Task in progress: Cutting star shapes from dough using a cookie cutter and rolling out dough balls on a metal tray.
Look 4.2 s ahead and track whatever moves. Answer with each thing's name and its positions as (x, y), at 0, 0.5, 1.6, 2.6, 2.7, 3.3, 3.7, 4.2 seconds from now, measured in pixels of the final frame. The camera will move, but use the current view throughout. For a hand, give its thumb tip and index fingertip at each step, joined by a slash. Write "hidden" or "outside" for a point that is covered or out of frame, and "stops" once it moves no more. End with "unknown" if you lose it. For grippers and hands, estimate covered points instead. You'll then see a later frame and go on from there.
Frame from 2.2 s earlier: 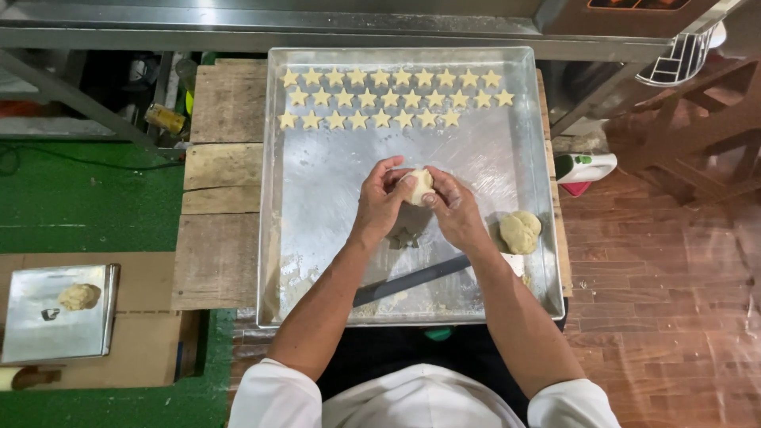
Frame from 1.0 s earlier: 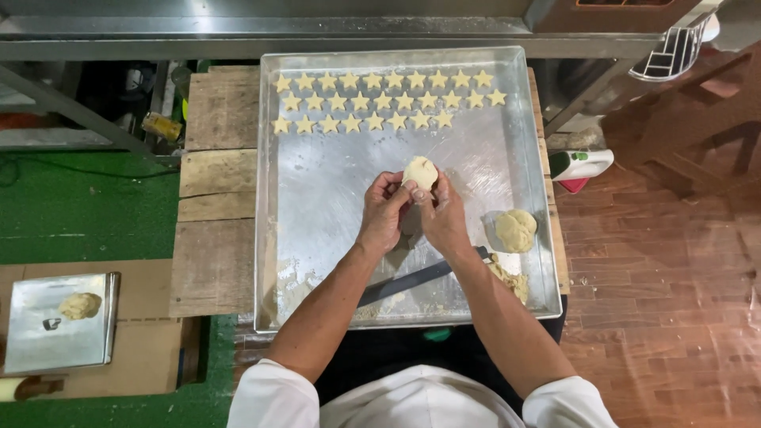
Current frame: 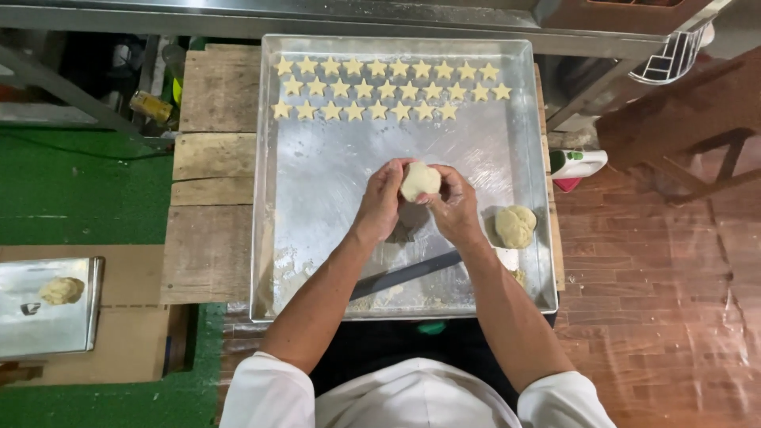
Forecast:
small piece of pale dough: (420, 182) (413, 183) (395, 185) (394, 214) stops
dark gray rolling pin: (405, 275) (405, 275) (405, 275) (407, 223) (404, 219) (401, 195) (399, 179) (395, 163)
metal star cookie cutter: (401, 232) (401, 232) (452, 189) (474, 173) stops
left hand: (400, 160)/(420, 165) (393, 162)/(406, 183) (397, 188)/(388, 163) (374, 225)/(374, 214) (372, 217)/(367, 210) (370, 204)/(363, 201) (364, 186)/(368, 171) (355, 159)/(363, 138)
right hand: (418, 199)/(429, 167) (431, 184)/(416, 192) (456, 201)/(449, 177) (433, 228)/(435, 213) (428, 224)/(428, 212) (425, 191)/(414, 164) (424, 177)/(410, 144) (417, 145)/(412, 110)

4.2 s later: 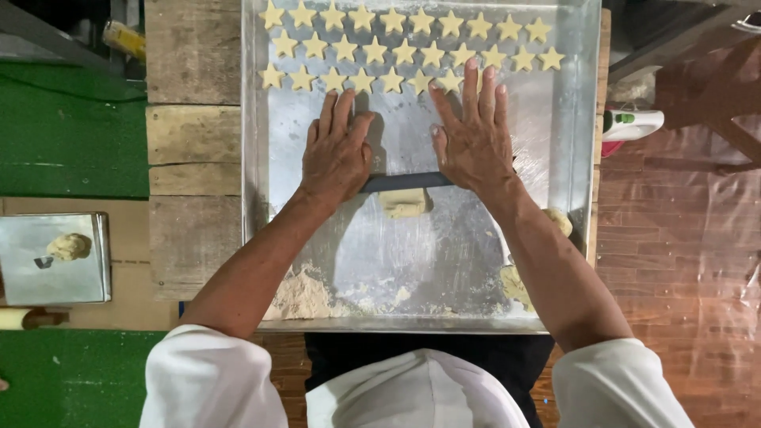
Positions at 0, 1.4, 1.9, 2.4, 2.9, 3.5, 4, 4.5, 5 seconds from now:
small piece of pale dough: (404, 199) (404, 199) (404, 199) (404, 199) (404, 199) (404, 199) (404, 199) (404, 212) (420, 213)
dark gray rolling pin: (407, 181) (412, 247) (412, 260) (404, 226) (400, 196) (405, 230) (412, 259) (426, 257) (560, 260)
left hand: (360, 145)/(371, 119) (387, 228)/(378, 187) (390, 247)/(380, 206) (373, 193)/(372, 153) (361, 134)/(358, 101) (382, 195)/(370, 161) (385, 228)/(377, 188) (391, 192)/(396, 173) (405, 209)/(407, 193)
right hand: (437, 130)/(434, 86) (437, 217)/(441, 178) (437, 237)/(449, 196) (434, 177)/(432, 135) (431, 123)/(430, 81) (428, 185)/(431, 148) (434, 225)/(442, 189) (466, 249)/(467, 237) (548, 288)/(564, 270)

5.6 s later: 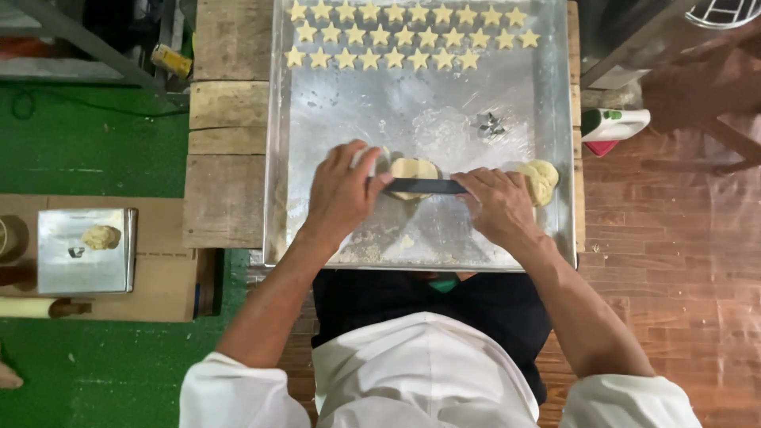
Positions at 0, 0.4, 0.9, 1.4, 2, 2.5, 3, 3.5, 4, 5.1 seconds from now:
dark gray rolling pin: (428, 185) (417, 192) (411, 179) (409, 162) (410, 165) (413, 181) (417, 193) (416, 192) (413, 169) (414, 174)
left hand: (390, 172)/(379, 152) (391, 180)/(373, 183) (383, 153)/(378, 126) (384, 118)/(374, 87) (383, 121)/(374, 93) (390, 153)/(380, 126) (391, 174)/(384, 150) (386, 169)/(382, 138) (378, 124)/(371, 94) (388, 137)/(375, 110)
right hand: (458, 194)/(455, 176) (440, 201)/(435, 183) (435, 158)/(433, 125) (443, 127)/(440, 84) (441, 126)/(441, 88) (442, 155)/(443, 122) (446, 177)/(448, 149) (443, 169)/(446, 139) (445, 129)/(449, 91) (443, 140)/(445, 109)

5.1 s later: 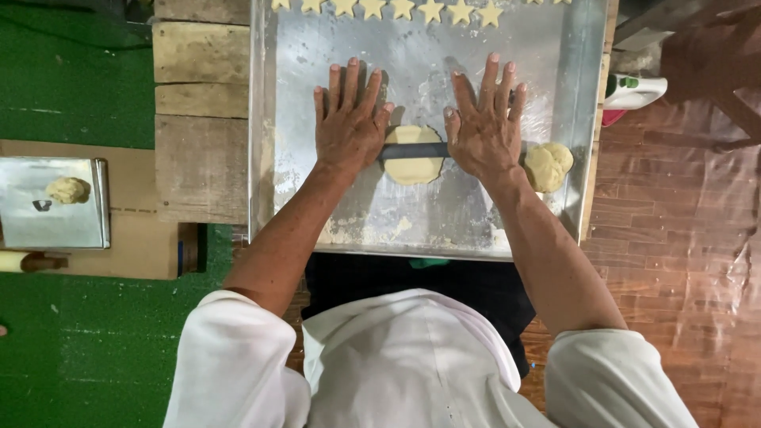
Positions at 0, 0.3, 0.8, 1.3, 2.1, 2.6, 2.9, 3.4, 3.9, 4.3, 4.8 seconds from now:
dark gray rolling pin: (416, 150) (417, 160) (419, 175) (418, 182) (412, 133) (413, 136) (414, 146) (418, 164) (420, 183) (421, 179) (412, 136)
left hand: (390, 106)/(377, 70) (393, 124)/(380, 88) (396, 151)/(386, 120) (386, 168)/(383, 136) (383, 52)/(373, 20) (388, 62)/(373, 27) (388, 92)/(372, 55) (399, 131)/(381, 93) (401, 170)/(390, 138) (397, 163)/(389, 126) (375, 65)/(379, 27)
right hand: (452, 113)/(458, 75) (451, 133)/(455, 95) (454, 156)/(456, 122) (453, 175)/(461, 138) (464, 78)/(464, 41) (449, 83)/(459, 49) (447, 103)/(454, 66) (449, 140)/(454, 112) (454, 178)/(454, 148) (454, 168)/(460, 134) (459, 80)/(461, 39)

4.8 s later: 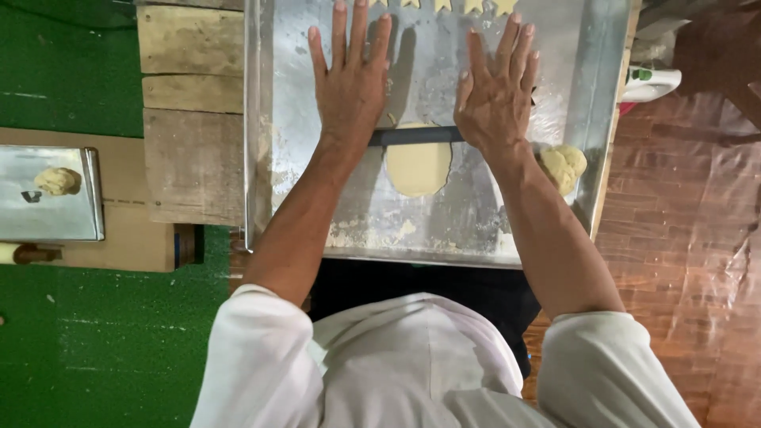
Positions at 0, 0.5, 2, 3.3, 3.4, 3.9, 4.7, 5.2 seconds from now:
small piece of pale dough: (417, 160) (417, 160) (417, 160) (437, 174) (438, 157) (422, 151) stops
dark gray rolling pin: (417, 136) (420, 127) (419, 169) (502, 157) (495, 150) (462, 115) (422, 173) (420, 176)
left hand: (380, 58)/(385, 17) (365, 19)/outside (401, 133)/(386, 88) (427, 155)/(424, 154) (413, 140)/(412, 134) (376, 143)/(374, 128) (393, 177)/(378, 166) (383, 149)/(383, 110)
right hand: (469, 76)/(474, 32) (469, 54)/(476, 11) (439, 154)/(457, 107) (461, 180)/(471, 151) (448, 174)/(453, 163) (463, 155)/(469, 130) (457, 167)/(454, 135) (455, 159)/(457, 122)

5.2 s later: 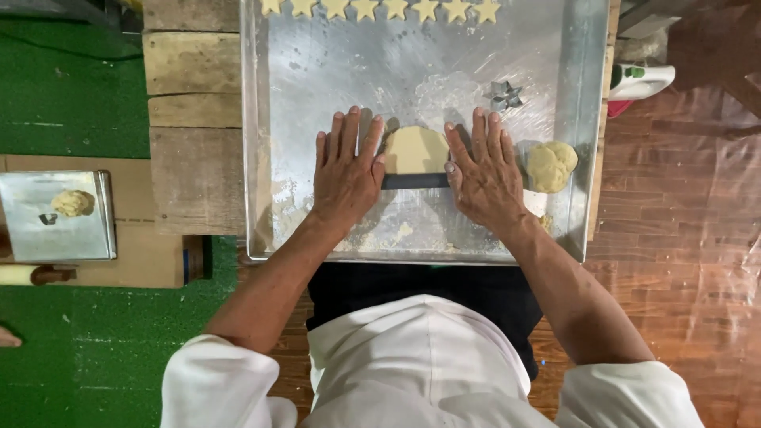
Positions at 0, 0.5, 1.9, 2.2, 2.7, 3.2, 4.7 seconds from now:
dark gray rolling pin: (416, 181) (417, 165) (423, 179) (424, 186) (422, 165) (421, 131) (422, 162)
left hand: (379, 156)/(377, 120) (385, 127)/(375, 86) (396, 156)/(384, 120) (404, 168)/(388, 130) (396, 138)/(388, 105) (391, 63)/(379, 24) (389, 127)/(386, 86)
right hand: (449, 162)/(450, 127) (453, 128)/(454, 81) (455, 155)/(456, 121) (457, 169)/(463, 133) (452, 130)/(460, 90) (464, 58)/(468, 21) (456, 128)/(471, 87)

